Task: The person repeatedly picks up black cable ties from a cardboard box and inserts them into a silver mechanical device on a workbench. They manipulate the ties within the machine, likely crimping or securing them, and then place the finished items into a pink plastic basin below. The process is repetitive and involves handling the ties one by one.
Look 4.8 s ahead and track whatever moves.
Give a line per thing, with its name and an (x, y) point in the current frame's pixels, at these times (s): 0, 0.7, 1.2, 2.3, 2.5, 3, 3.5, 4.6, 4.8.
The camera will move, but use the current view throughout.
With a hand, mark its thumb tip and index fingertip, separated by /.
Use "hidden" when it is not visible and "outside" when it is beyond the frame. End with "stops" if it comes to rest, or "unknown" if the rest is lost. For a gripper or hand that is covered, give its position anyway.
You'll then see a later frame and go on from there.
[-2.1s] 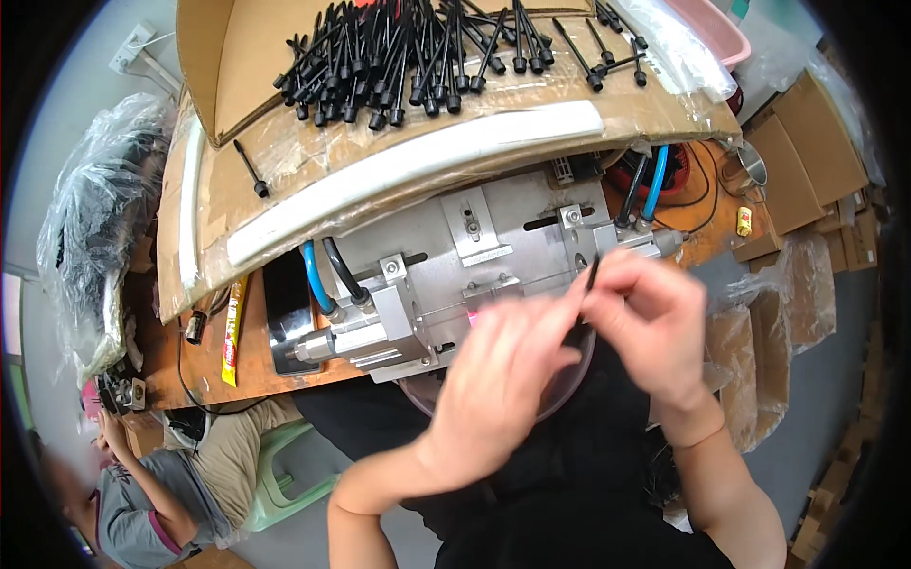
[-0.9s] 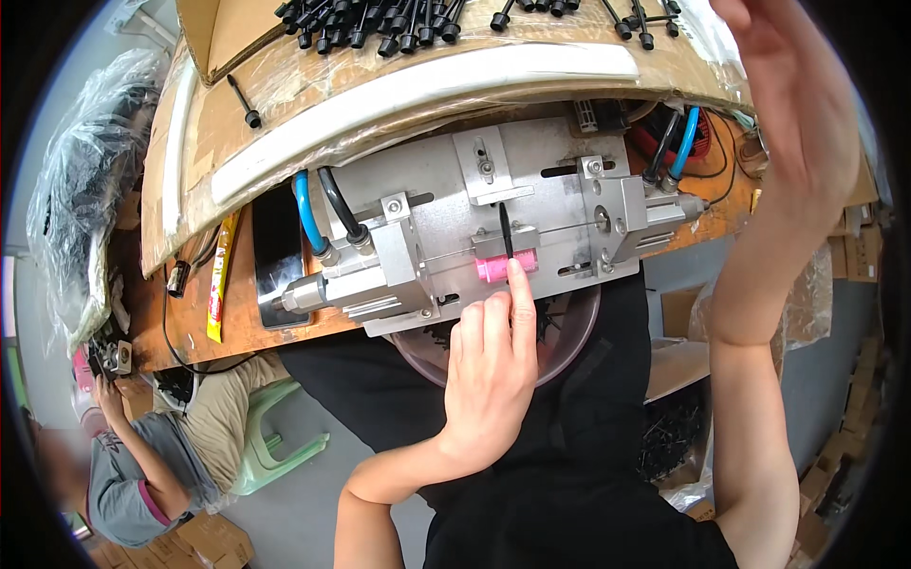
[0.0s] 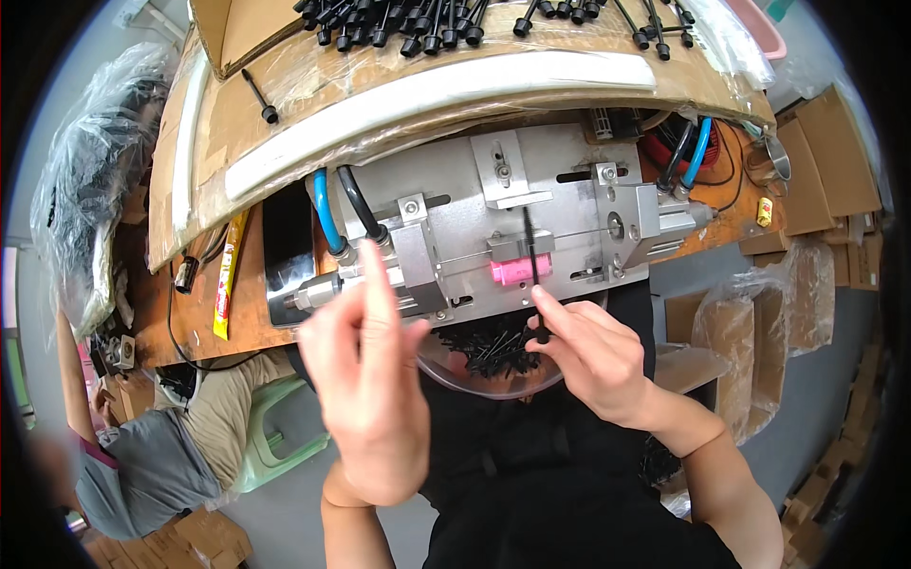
black cable tie: (259, 95) (280, 76) (341, 94) (515, 253) (523, 250) hidden hidden hidden hidden
black cable tie: hidden hidden hidden (744, 80) (769, 110) (523, 262) hidden hidden hidden
black cable tie: hidden hidden hidden hidden hidden hidden hidden (486, 33) (485, 223)
left hand: (404, 333)/(376, 245) (256, 77)/(265, 59) (288, 144)/(312, 103) (509, 334)/(519, 261) (513, 327)/(528, 257) (492, 361)/(491, 294) (451, 37)/(475, 2) (421, 107)/(454, 58) (488, 311)/(502, 231)
right hand: (535, 336)/(535, 280) (604, 138)/(567, 94) outside (785, 162)/(758, 107) (771, 187)/(765, 145) (536, 330)/(528, 272) (627, 73)/(601, 41) unknown

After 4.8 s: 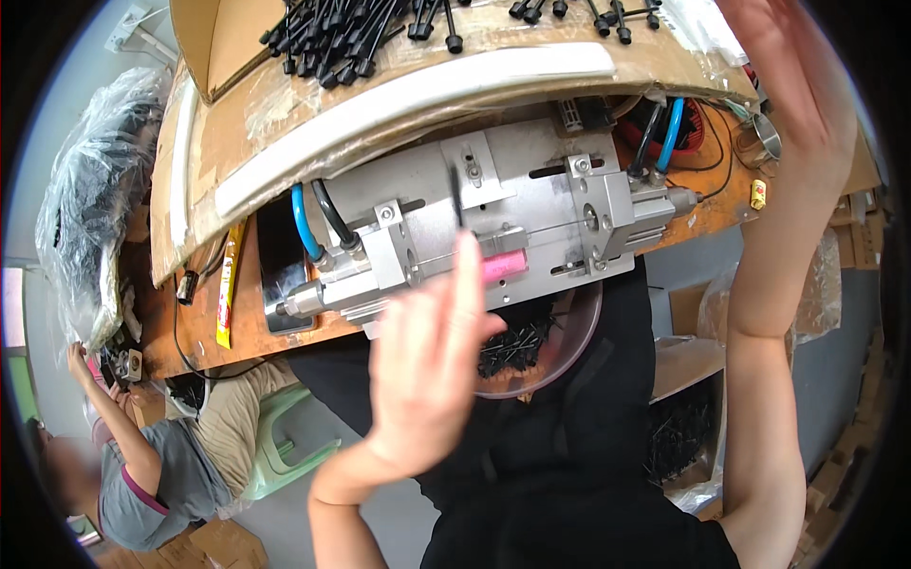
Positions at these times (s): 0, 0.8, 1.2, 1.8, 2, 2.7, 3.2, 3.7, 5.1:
black cable tie: (460, 220) (509, 275) hidden hidden hidden hidden hidden hidden hidden
black cable tie: hidden hidden hidden hidden (462, 1) (508, 248) hidden hidden hidden
black cable tie: hidden hidden hidden outside outside outside (506, 267) (502, 258) hidden
black cable tie: hidden hidden hidden hidden hidden hidden hidden (381, 42) (389, 268)
left hand: (470, 306)/(471, 227) (486, 349)/(466, 274) (473, 347)/(454, 273) (521, 19)/outside (454, 21)/outside (514, 320)/(518, 255) (369, 56)/(378, 34) (348, 61)/(361, 41) (426, 320)/(370, 247)

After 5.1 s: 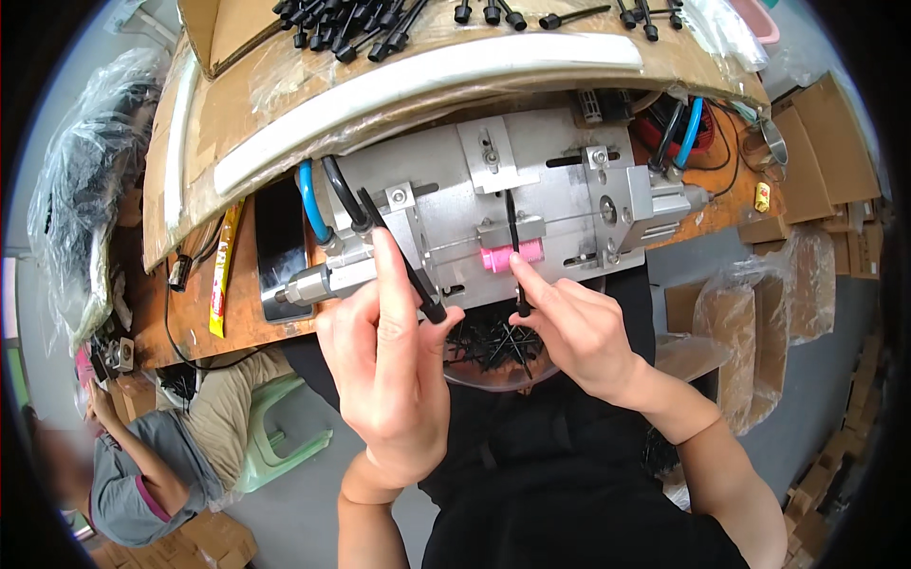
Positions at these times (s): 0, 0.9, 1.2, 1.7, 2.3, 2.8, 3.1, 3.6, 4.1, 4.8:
black cable tie: (401, 256) (316, 174) (328, 164) (325, 189) (323, 206) (469, 235) (525, 246) (556, 275) (518, 258) (517, 251)
short black plastic cap: hidden hidden hidden hidden hidden (492, 131) (558, 157) (582, 186) hidden hidden
left hand: (437, 313)/(385, 233) (369, 250)/(298, 150) (380, 246)/(313, 134) (381, 266)/(314, 159) (381, 278)/(309, 176) (489, 311)/(483, 250) (496, 320)/(526, 259) (507, 342)/(549, 279) (518, 344)/(525, 278) (458, 242)/(474, 163)
right hand: (523, 318)/(515, 256) outside outside (502, 5)/outside outside (495, 71)/(488, 88) (574, 104)/(567, 121) (594, 138)/(596, 151) (598, 155)/(565, 119) (558, 59)/(546, 44)

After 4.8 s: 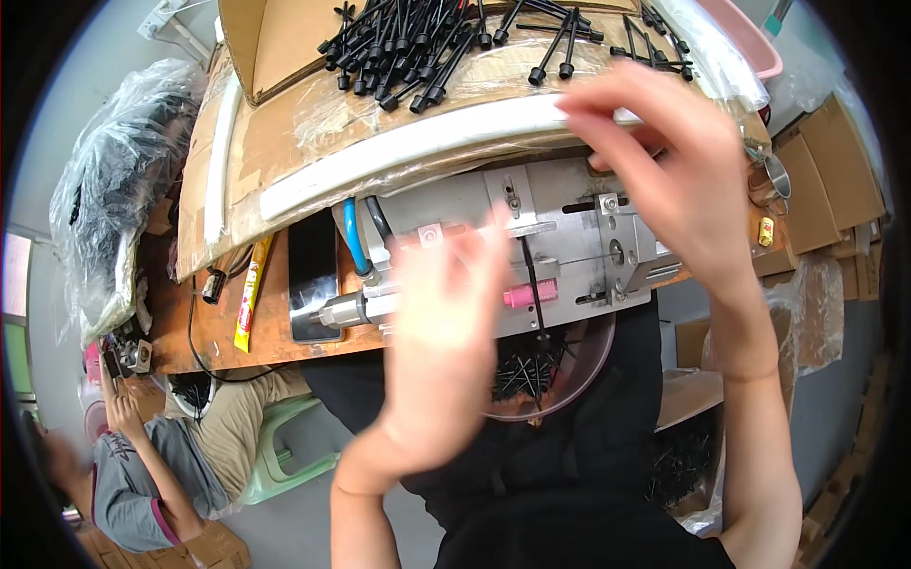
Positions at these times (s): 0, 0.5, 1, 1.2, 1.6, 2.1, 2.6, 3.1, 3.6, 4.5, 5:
black cable tie: hidden (419, 101) (459, 80) (461, 79) (462, 72) (453, 86) stops
black cable tie: hidden hidden hidden hidden hidden (421, 137) (533, 277) (534, 306) hidden hidden hidden
black cable tie: hidden hidden hidden hidden hidden (766, 49) (747, 115) (546, 290) (542, 298) hidden hidden
black cable tie: hidden hidden hidden hidden hidden hidden hidden hidden hidden (468, 77) (535, 274)
left hand: (481, 279)/(499, 209) (375, 109)/(388, 94) (455, 108)/(469, 85) (443, 107)/(448, 86) (433, 89)/(433, 68) (435, 226)/(447, 194) (523, 355)/(537, 287) (509, 389)/(510, 315) (424, 219)/(439, 153) (424, 200)/(455, 117) (537, 344)/(542, 281)
right hand: (575, 119)/(564, 104) (529, 42)/(528, 43) outside unknown

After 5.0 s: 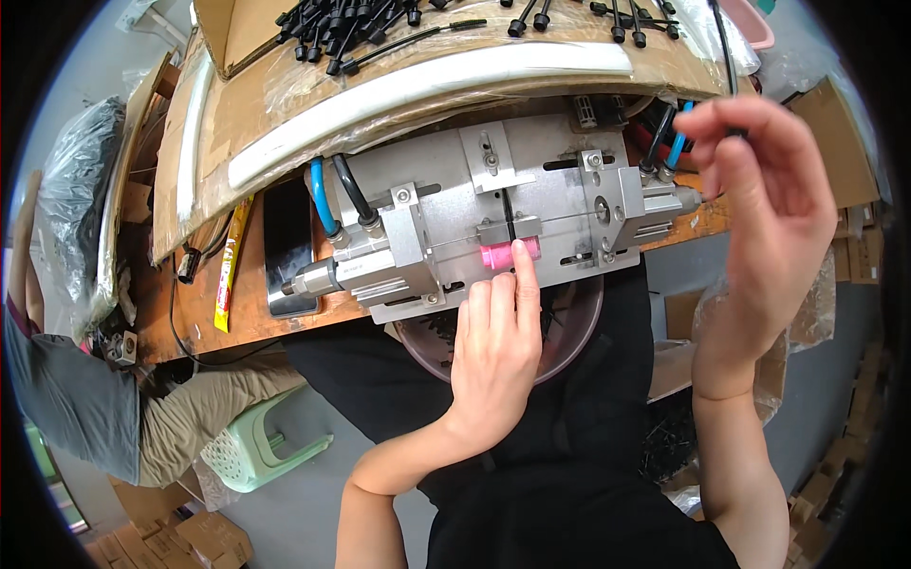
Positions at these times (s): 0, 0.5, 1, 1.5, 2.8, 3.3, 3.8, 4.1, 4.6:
black cable tie: (727, 60) (511, 246) (510, 262) hidden hidden hidden hidden hidden hidden
black cable tie: hidden hidden hidden hidden hidden (383, 49) (499, 237) (505, 238) hidden
black cable tie: hidden hidden hidden hidden hidden outside (575, 24) (669, 93) (508, 247)
left hand: (516, 309)/(517, 242) (489, 343)/(482, 270) (505, 24)/(511, 4) (440, 296)/(454, 215) (466, 205)/(487, 110) (355, 108)/(398, 20) (505, 313)/(508, 250) (506, 314)/(510, 243) (492, 348)/(482, 266)
right hand: (714, 147)/(702, 102) (525, 315)/(514, 257) (606, 82)/(592, 59) outside (559, 259)/(544, 203) outside outside (644, 196)/(646, 156) (522, 313)/(509, 250)

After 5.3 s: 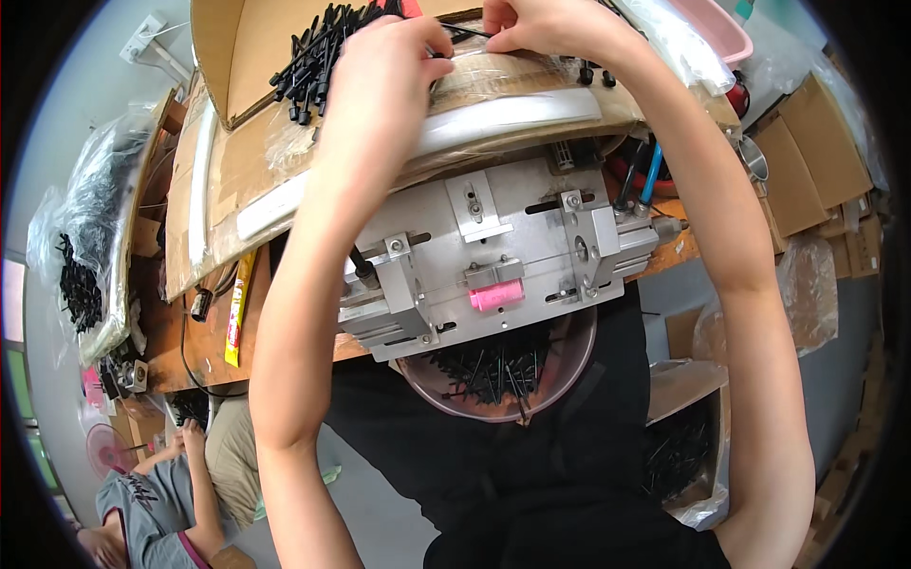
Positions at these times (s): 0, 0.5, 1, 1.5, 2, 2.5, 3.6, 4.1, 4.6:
black cable tie: (471, 33) (527, 113) (595, 248) (503, 282) hidden hidden hidden hidden hidden
black cable tie: hidden hidden hidden hidden hidden (517, 9) (514, 292) hidden hidden
black cable tie: hidden hidden hidden hidden hidden (384, 116) (384, 116) (384, 116) (556, 55)
left hand: (439, 65)/(433, 48) (479, 364)/(482, 298) (498, 357)/(498, 293) (470, 365)/(459, 298) (363, 128)/(372, 120) (386, 214)/(404, 123) (470, 383)/(471, 312) (311, 130)/(319, 101) (373, 68)/(375, 46)
right hand: (492, 40)/(493, 31) (631, 40)/(595, 29) (575, 306)/(590, 230) (514, 350)/(505, 291) (386, 67)/(384, 51) outside (527, 332)/(516, 284) (432, 77)/(432, 55) (558, 46)/(551, 40)

